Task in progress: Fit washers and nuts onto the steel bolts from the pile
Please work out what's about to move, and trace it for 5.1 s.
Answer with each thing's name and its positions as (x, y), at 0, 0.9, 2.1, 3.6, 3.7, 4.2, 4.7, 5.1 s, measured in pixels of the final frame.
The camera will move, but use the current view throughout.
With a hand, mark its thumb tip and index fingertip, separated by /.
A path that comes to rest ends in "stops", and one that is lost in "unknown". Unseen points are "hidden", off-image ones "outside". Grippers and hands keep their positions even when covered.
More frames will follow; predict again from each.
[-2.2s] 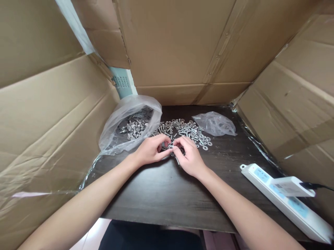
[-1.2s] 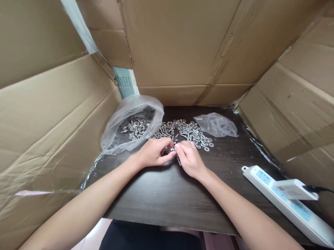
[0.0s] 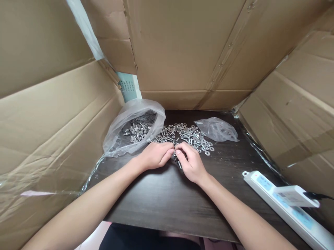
left hand: (173, 150)/(169, 154) (175, 154)/(176, 149) stops

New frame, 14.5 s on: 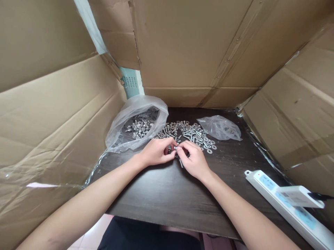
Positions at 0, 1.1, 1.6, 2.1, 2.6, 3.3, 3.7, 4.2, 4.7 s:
steel bolt with washer and nut: (176, 148) (177, 149) (178, 148) (177, 149) (177, 149) (176, 147) (169, 144) (151, 121) hidden
left hand: (175, 152)/(176, 148) (175, 152)/(175, 150) (175, 152)/(176, 150) (176, 151)/(177, 150) (175, 151)/(176, 150) (175, 150)/(176, 148) (169, 145)/(161, 149) (152, 122)/(149, 123) (147, 123)/(149, 119)
right hand: (179, 147)/(178, 153) (180, 147)/(180, 152) (180, 147)/(181, 154) (180, 146)/(182, 155) (180, 148)/(179, 153) (179, 146)/(180, 154) (180, 145)/(180, 155) (184, 141)/(186, 149) (180, 146)/(179, 148)

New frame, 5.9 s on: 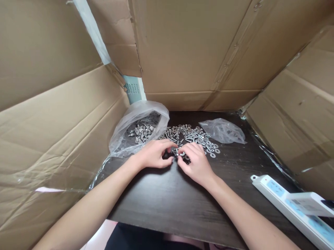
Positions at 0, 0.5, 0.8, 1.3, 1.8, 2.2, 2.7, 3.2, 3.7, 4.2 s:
steel bolt with washer: (175, 153) (174, 149) (152, 125) hidden hidden hidden hidden hidden hidden hidden
small steel nuts: hidden hidden hidden hidden hidden hidden (158, 143) (158, 141) (164, 143) (169, 151)
left hand: (172, 158)/(177, 151) (174, 151)/(176, 144) (153, 129)/(152, 123) (163, 138)/(166, 134) (160, 138)/(162, 137) (160, 141)/(163, 137) (162, 144)/(162, 142) (162, 141)/(162, 140) (167, 144)/(168, 143) (174, 154)/(175, 152)
right hand: (181, 156)/(179, 157) (181, 154)/(179, 154) (182, 153)/(179, 155) (179, 154)/(177, 155) (179, 155)/(177, 156) (179, 155)/(176, 156) (186, 150)/(183, 154) (183, 152)/(182, 153) (183, 155)/(182, 153) (184, 152)/(183, 152)

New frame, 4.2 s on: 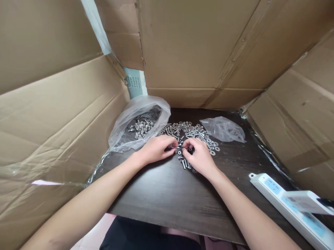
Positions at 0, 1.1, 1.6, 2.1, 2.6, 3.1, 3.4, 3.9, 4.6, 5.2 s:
left hand: (175, 150)/(175, 149) (176, 150)/(175, 149) (175, 148)/(174, 146) (173, 144)/(177, 141) (173, 144)/(175, 143) (174, 145)/(177, 142) (174, 147)/(178, 140) (176, 149)/(181, 139) stops
right hand: (185, 149)/(183, 149) (182, 151)/(178, 150) (184, 150)/(178, 145) (185, 152)/(179, 155) (182, 149)/(178, 149) (182, 151)/(179, 151) (184, 148)/(182, 148) (184, 148)/(178, 148) (182, 146)/(180, 147) (180, 151)/(184, 159)

